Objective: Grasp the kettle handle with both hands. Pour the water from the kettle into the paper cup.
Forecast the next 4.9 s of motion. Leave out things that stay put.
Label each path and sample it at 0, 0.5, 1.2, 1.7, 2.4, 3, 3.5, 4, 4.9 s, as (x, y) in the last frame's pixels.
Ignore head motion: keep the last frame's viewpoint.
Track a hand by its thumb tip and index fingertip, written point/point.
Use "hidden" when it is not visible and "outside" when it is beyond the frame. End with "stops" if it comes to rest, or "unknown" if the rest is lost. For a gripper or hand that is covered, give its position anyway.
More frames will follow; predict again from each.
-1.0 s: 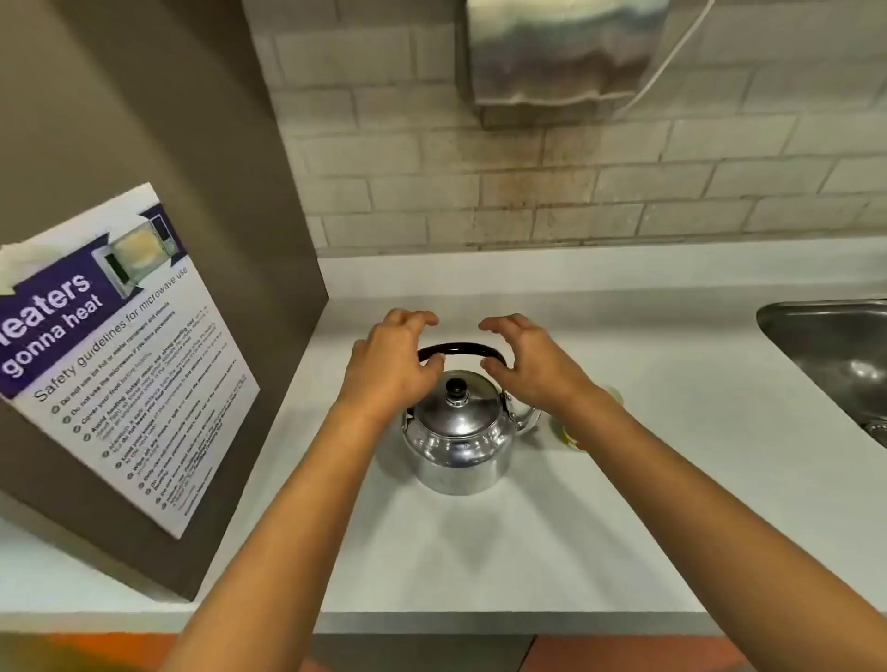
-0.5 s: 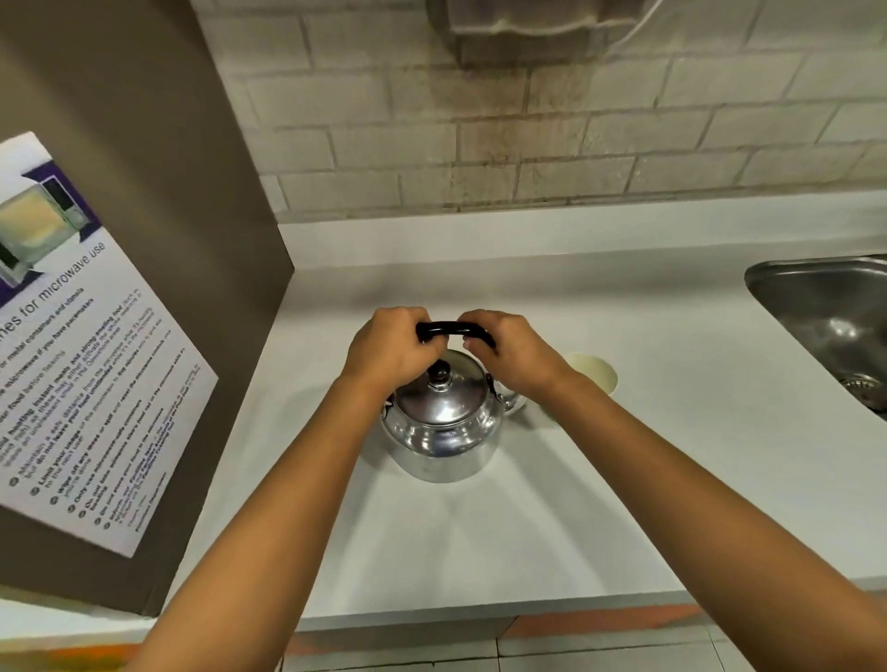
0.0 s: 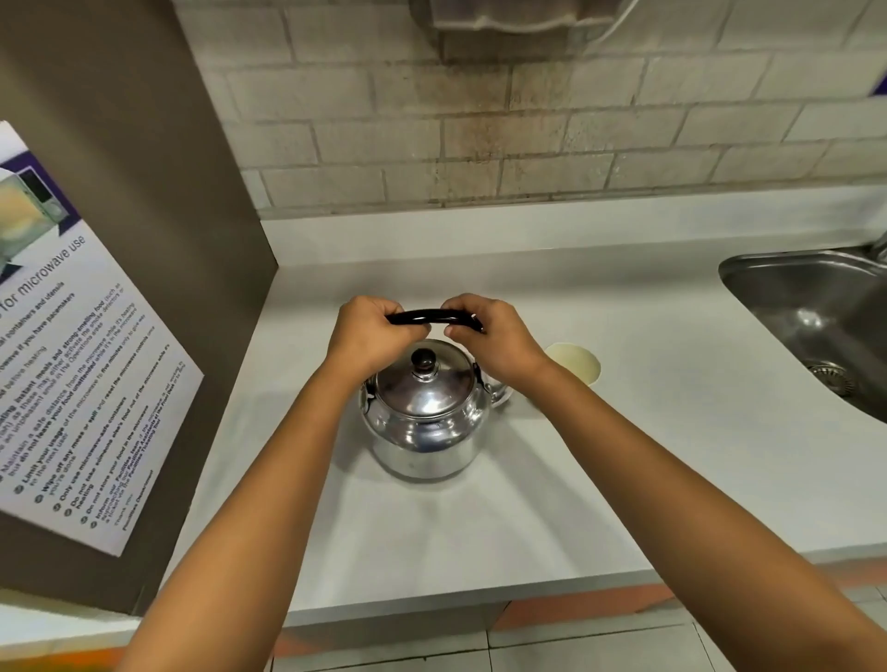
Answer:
silver metal kettle with black handle: (425, 407) (424, 401) (458, 373) (471, 357) (477, 351) (484, 344) (487, 344) (488, 342) (492, 339)
left hand: (423, 331)/(410, 340) (424, 299)/(406, 312) (476, 279)/(469, 291) (502, 270)/(496, 278) (519, 266)/(505, 270) (523, 263)/(510, 265) (526, 264)/(514, 266) (530, 259)/(516, 260) (534, 256)/(522, 261)
right hand: (447, 327)/(436, 315) (476, 396)/(495, 363) (474, 395)/(497, 351) (481, 384)/(500, 347) (480, 379)/(499, 350) stops

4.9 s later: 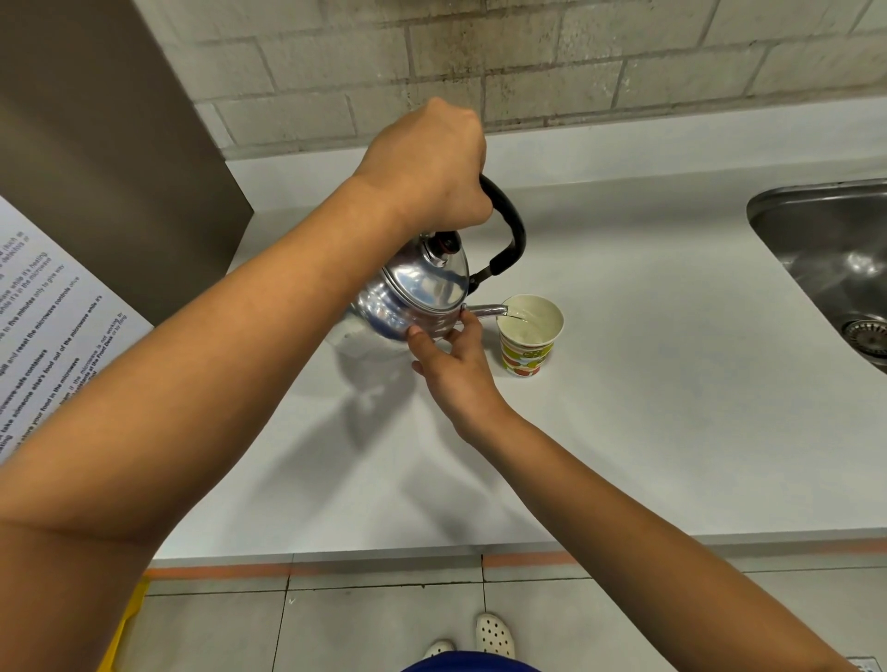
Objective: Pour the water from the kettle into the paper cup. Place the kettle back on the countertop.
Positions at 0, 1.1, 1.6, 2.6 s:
silver metal kettle with black handle: (407, 291) (369, 323) (355, 352) (357, 363)
left hand: (463, 191)/(450, 198) (380, 222)/(365, 234) (353, 260)/(341, 266) (341, 290)/(327, 295)
right hand: (406, 328)/(437, 301) (429, 270)/(466, 215) (396, 264)/(381, 239) (383, 285)/(366, 265)

